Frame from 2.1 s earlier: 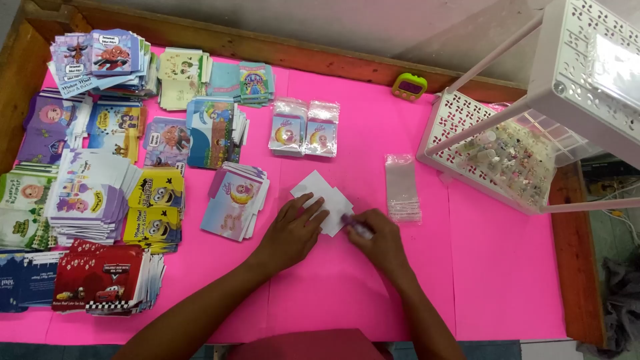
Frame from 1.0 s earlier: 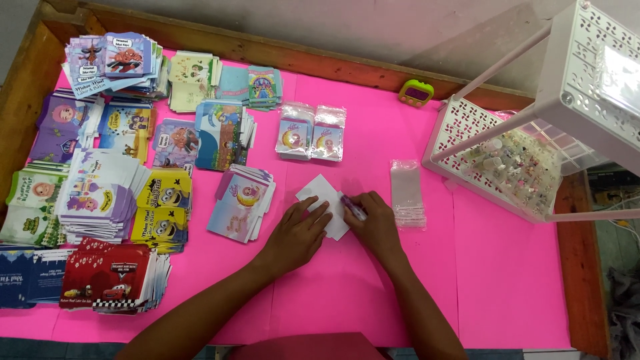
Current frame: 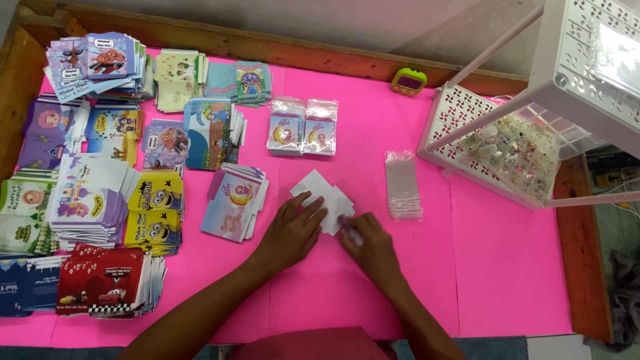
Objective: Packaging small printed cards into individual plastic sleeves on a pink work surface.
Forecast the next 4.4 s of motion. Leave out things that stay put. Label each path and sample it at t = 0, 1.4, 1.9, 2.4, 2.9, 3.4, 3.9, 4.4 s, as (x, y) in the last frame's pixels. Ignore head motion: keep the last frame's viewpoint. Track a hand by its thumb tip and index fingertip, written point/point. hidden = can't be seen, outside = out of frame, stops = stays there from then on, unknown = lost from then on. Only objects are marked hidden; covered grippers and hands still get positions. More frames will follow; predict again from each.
purple glue stick: (350, 230) (353, 228) (349, 231) (342, 198) (340, 194) (338, 245) (344, 236) (349, 206)
right hand: (340, 232)/(344, 226) (346, 229)/(351, 222) (339, 232)/(345, 225) (332, 198)/(340, 195) (329, 195)/(339, 190) (329, 247)/(335, 242) (334, 238)/(341, 231) (340, 210)/(350, 204)

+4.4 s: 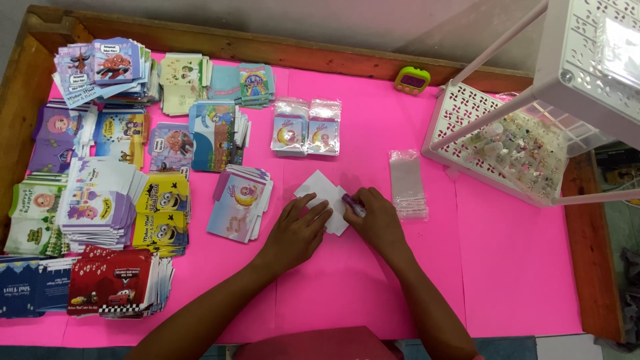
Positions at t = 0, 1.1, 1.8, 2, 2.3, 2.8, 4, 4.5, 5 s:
purple glue stick: (354, 205) (358, 226) (349, 203) (347, 201) (357, 210) (365, 221) (352, 210) (357, 235) (360, 224)
right hand: (345, 209)/(354, 203) (349, 226)/(356, 220) (341, 206)/(349, 200) (338, 203)/(346, 198) (348, 212)/(357, 206) (355, 224)/(364, 217) (342, 212)/(351, 207) (347, 239)/(353, 230) (349, 226)/(358, 221)

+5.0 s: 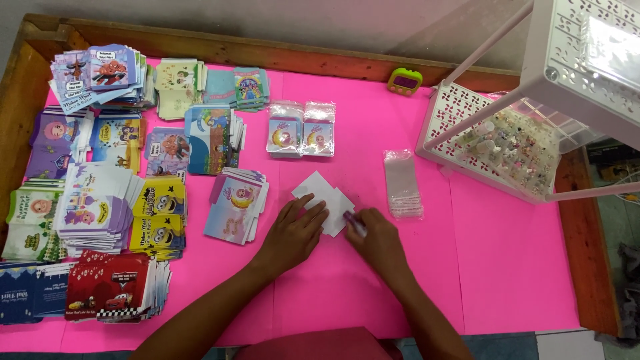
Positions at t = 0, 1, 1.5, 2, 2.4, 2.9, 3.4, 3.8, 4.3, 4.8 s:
purple glue stick: (356, 224) (362, 223) (361, 158) (358, 146) stops
left hand: (320, 227)/(327, 213) (320, 229)/(329, 218) (333, 254)/(330, 222) (328, 241)/(329, 223) (326, 234)/(329, 219) (328, 233)/(329, 218) (327, 234)/(330, 221) stops
right hand: (346, 226)/(354, 221) (353, 227)/(355, 219) (356, 162)/(364, 151) (357, 170)/(376, 144) (349, 233)/(346, 218) (346, 227)/(347, 217) (336, 238)/(346, 243) (334, 239)/(343, 243) (359, 225)/(367, 231) (331, 240)/(342, 245)

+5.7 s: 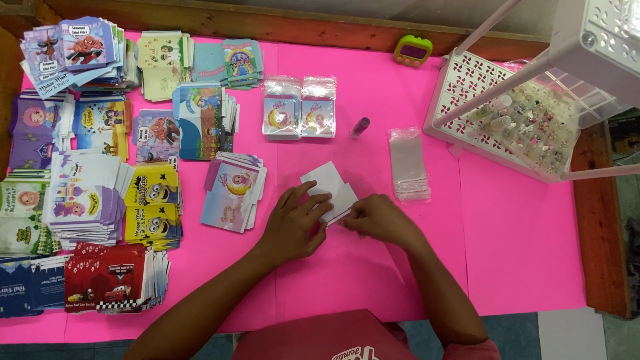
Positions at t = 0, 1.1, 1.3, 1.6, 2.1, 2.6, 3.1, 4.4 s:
small printed paper envelope with white inside: (329, 192) (331, 194) (330, 192) (319, 206) (322, 211) stops
left hand: (323, 223)/(330, 209) (328, 226)/(331, 209) (333, 226)/(331, 211) (337, 228)/(334, 217) (333, 211)/(330, 190) (332, 214)/(328, 197) stops
right hand: (344, 224)/(351, 229) (362, 196)/(366, 189) (347, 213)/(354, 186) (345, 199)/(348, 180) (347, 203)/(345, 186) (350, 204)/(346, 195) (336, 187)/(342, 201) (335, 192)/(344, 200)

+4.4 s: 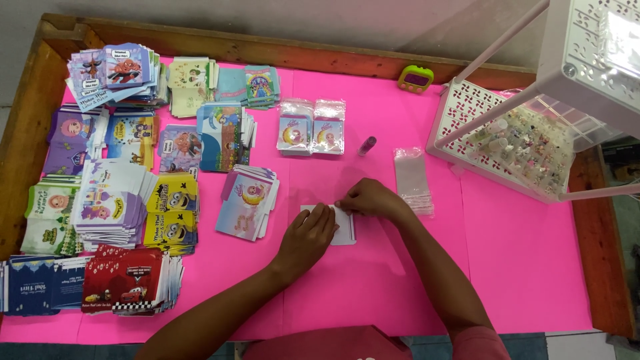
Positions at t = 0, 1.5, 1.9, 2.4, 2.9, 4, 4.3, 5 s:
small printed paper envelope with white inside: (330, 224) (330, 191) (349, 188) (346, 188) (342, 192) (344, 209) stops
left hand: (336, 225)/(333, 212) (352, 250)/(345, 250) (335, 218)/(337, 223) (337, 219)/(330, 228) (336, 221)/(331, 229) (340, 227)/(335, 236) (339, 224)/(335, 233) (330, 214)/(330, 227)
right hand: (341, 206)/(350, 214) (349, 215)/(348, 208) (337, 214)/(337, 208) (357, 205)/(365, 207) (351, 206)/(357, 211) (352, 209)/(354, 199) (350, 209)/(358, 196) (350, 217)/(355, 202)

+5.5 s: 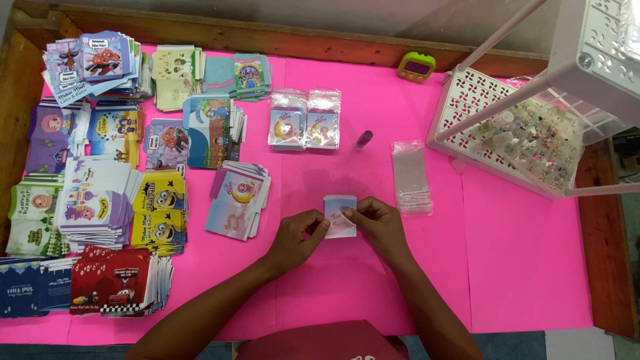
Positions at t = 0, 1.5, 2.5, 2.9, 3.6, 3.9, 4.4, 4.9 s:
small printed paper envelope with white inside: (340, 216) (344, 219) (333, 249) (325, 233) (326, 214) (334, 224) (328, 241) (325, 236)
left hand: (326, 220)/(324, 232) (330, 225)/(328, 234) (325, 220)/(326, 225) (312, 208)/(317, 214) (340, 245)/(338, 239) (327, 231)/(330, 219) (325, 219)/(323, 221) (315, 211)/(316, 214)
right hand: (346, 214)/(349, 214) (356, 204)/(346, 207) (332, 226)/(329, 233) (341, 226)/(339, 234) (340, 216)/(339, 212) (344, 211)/(340, 210) (332, 228)/(326, 230) (339, 226)/(340, 235)

